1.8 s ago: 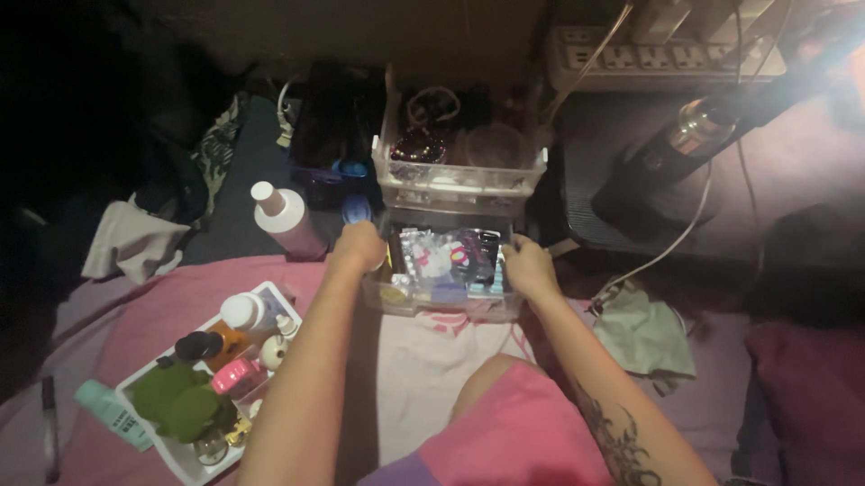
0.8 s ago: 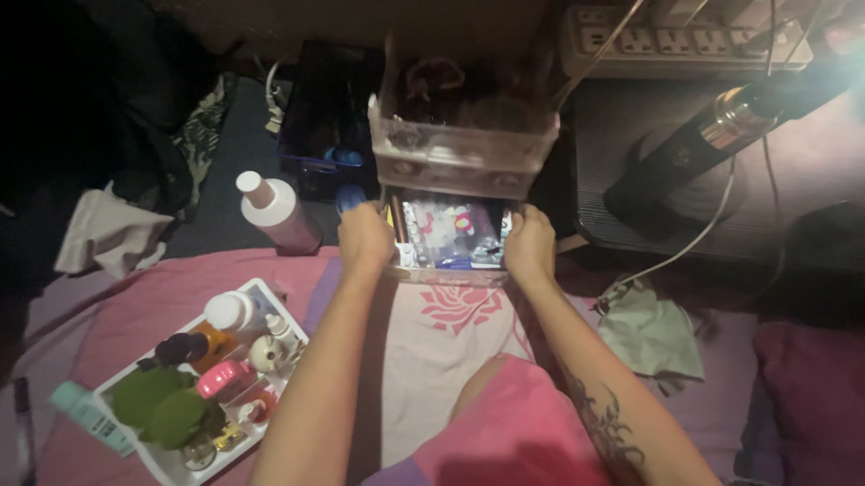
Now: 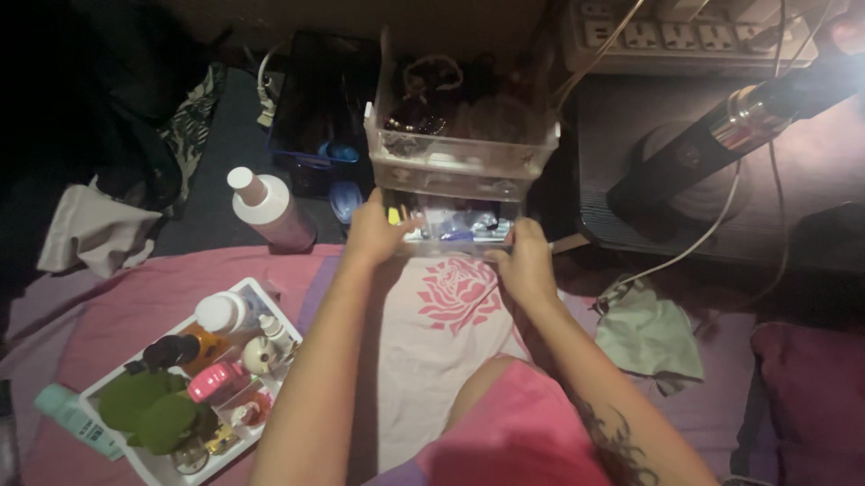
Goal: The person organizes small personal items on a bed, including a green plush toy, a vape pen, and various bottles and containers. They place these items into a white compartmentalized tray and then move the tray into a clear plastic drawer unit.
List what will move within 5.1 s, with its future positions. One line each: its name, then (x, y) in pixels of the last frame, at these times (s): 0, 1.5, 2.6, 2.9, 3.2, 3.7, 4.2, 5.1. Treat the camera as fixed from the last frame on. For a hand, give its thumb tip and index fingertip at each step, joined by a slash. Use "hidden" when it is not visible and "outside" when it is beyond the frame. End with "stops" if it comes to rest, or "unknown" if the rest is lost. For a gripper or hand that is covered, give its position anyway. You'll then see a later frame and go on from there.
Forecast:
clear plastic drawer with small items: (450, 229) (434, 198) stops
green plush toy: (151, 412) (151, 412) (130, 419) (134, 432) (116, 435) outside outside outside
pale green cloth: (649, 337) (649, 337) (649, 337) (582, 331) (591, 294) (286, 444) (354, 427) (354, 427)
purple sachet: hidden hidden hidden hidden hidden (113, 436) (88, 436) (166, 444)
left hand: (421, 223)/(389, 195) (275, 343)/(278, 313) (152, 443)/(131, 410) (142, 461)/(74, 440) (112, 471)/(42, 458) outside outside/(81, 457) (129, 475)/(109, 447)
right hand: (488, 252)/(513, 239) (398, 279)/(400, 258) (360, 445)/(352, 418) (556, 282)/(566, 266) (571, 309)/(588, 303) (341, 411)/(336, 388) (326, 406)/(325, 380) (286, 416)/(285, 396)

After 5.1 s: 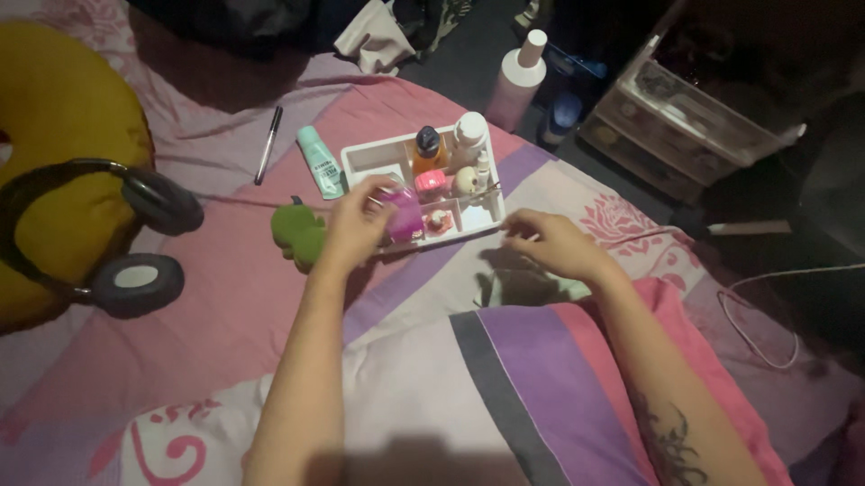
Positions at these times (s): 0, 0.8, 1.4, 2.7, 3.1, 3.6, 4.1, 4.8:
black spray bottle with metallic collar: hidden hidden hidden outside outside (446, 269) (473, 264) (469, 256)
purple sachet: (401, 213) (416, 272) stops
round glass perfume bottle: hidden (379, 193) (363, 240) (400, 233) (357, 295) stops
left hand: (394, 211)/(393, 184) (387, 215)/(388, 191) (347, 220)/(335, 188) (395, 236)/(391, 230) (342, 254)/(333, 244) (394, 267)/(396, 259) (431, 329)/(423, 327) (467, 309)/(467, 304)
right hand: (508, 243)/(505, 232) (509, 255)/(506, 245) (399, 234)/(395, 226) (722, 161)/(736, 138) outside (420, 228)/(427, 160) (454, 218)/(437, 198) (459, 236)/(442, 190)

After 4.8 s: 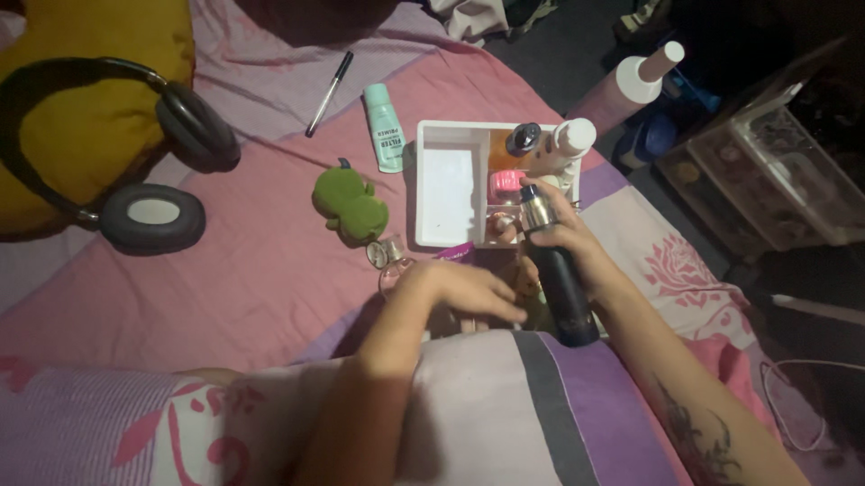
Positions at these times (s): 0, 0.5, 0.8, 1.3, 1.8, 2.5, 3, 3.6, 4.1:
pale green cloth: (538, 311) (538, 311) (610, 325) (492, 177) (452, 231) (451, 208) (459, 218) (457, 158) (462, 160)
black spray bottle with metallic collar: (557, 270) (704, 280) (661, 268) (679, 278) stops
left hand: (520, 316)/(510, 306) (499, 266)/(509, 239) (559, 324)/(587, 318) (450, 223)/(424, 173) (432, 245)/(418, 172) (427, 238)/(421, 165) (426, 238)/(418, 166) (436, 236)/(416, 164) (434, 240)/(419, 164)
right hand: (540, 240)/(525, 181) (651, 258)/(659, 201) (624, 261)/(637, 216) (515, 175)/(523, 151) (465, 239)/(474, 232) (441, 200)/(436, 193) (477, 215)/(474, 202) (459, 170)/(450, 154) (434, 169)/(434, 152)

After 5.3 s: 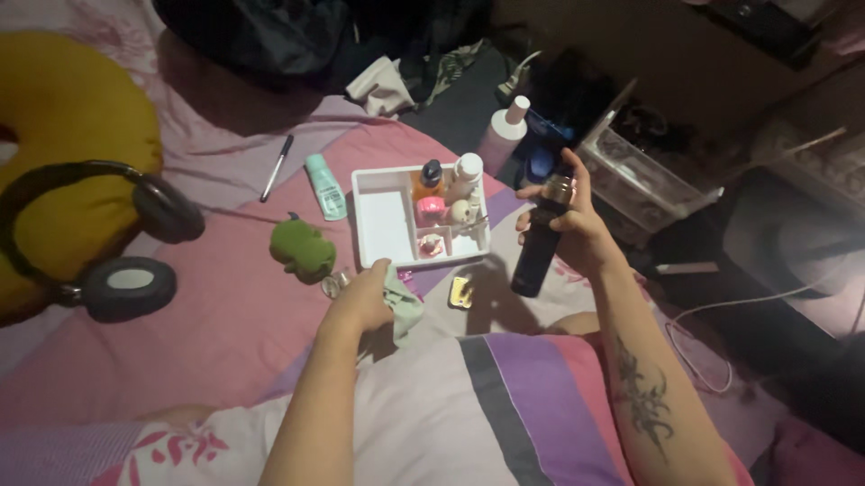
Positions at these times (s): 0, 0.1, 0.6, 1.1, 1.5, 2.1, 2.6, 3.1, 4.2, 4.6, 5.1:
pale green cloth: (400, 305) (396, 301) (441, 293) (402, 298) (330, 247) (389, 258) (380, 214) (378, 213) (392, 204) (375, 211) (383, 207)
black spray bottle with metallic collar: (542, 236) (535, 234) (467, 237) (466, 235) (457, 225) (537, 276) (538, 263) stops
left hand: (385, 312)/(386, 260) (383, 308)/(381, 256) (469, 290)/(461, 278) (415, 258)/(427, 264) (291, 212)/(299, 205) (369, 228)/(367, 218) (381, 276)/(352, 223) (374, 275)/(353, 222) (384, 282)/(349, 223) (375, 280)/(357, 234) (370, 278)/(348, 223)
right hand: (562, 229)/(566, 155) (551, 223)/(548, 145) (452, 215)/(489, 155) (451, 215)/(467, 157) (438, 227)/(431, 201) (505, 246)/(514, 212) (373, 219)/(374, 211) (364, 227)/(374, 222) (378, 221)/(375, 209) (370, 212)/(375, 201) (362, 223)/(366, 216)

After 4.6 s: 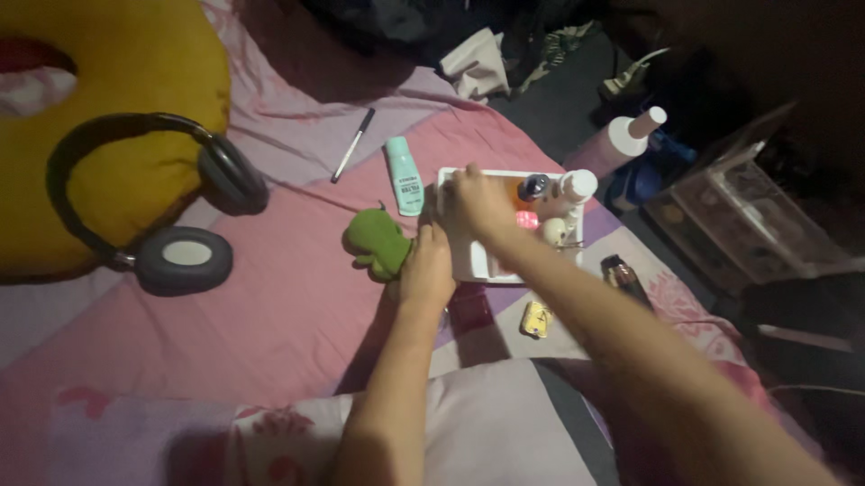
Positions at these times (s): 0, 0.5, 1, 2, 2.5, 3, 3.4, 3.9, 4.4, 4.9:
pale green cloth: (457, 200) (473, 197) (473, 256) (489, 269) (485, 244) (482, 215) (611, 251) (667, 316) (493, 245) (631, 320)
left hand: (444, 275)/(434, 223) (439, 272)/(428, 209) (441, 275)/(426, 208) (439, 271)/(434, 207) (446, 271)/(435, 207) (439, 264)/(432, 202) (446, 271)/(440, 209) (438, 245)/(436, 220) (434, 250)/(438, 232) (425, 249)/(433, 227)
right hand: (451, 200)/(459, 188) (439, 210)/(444, 203) (458, 240)/(461, 233) (473, 276)/(473, 264) (461, 261)/(454, 250) (456, 255)/(453, 235) (534, 261)/(530, 248) (568, 282)/(573, 252) (462, 239)/(467, 239) (559, 287)/(549, 273)

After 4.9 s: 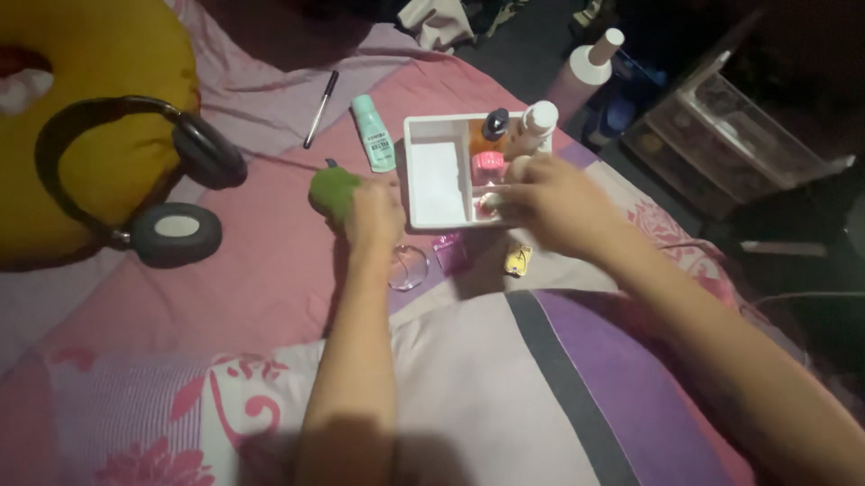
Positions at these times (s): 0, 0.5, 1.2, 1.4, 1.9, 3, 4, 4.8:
green plush toy: (333, 196) (337, 198) (410, 122) (459, 105) (467, 113) (453, 130) (449, 174) (458, 140)
pale green cloth: (503, 203) (561, 288) (615, 264) stops
left hand: (390, 204)/(395, 182) (377, 225)/(370, 212) (399, 148)/(385, 100) (442, 129)/(451, 80) (449, 130)/(451, 86) (448, 147)/(433, 100) (389, 163)/(368, 156) (453, 156)/(429, 116)
right hand: (518, 220)/(506, 208) (557, 258)/(551, 235) (557, 250)/(552, 238) (559, 249)/(551, 238) (558, 252)/(550, 240) (413, 247)/(403, 224) (449, 224)/(447, 204) (469, 179)/(473, 143)

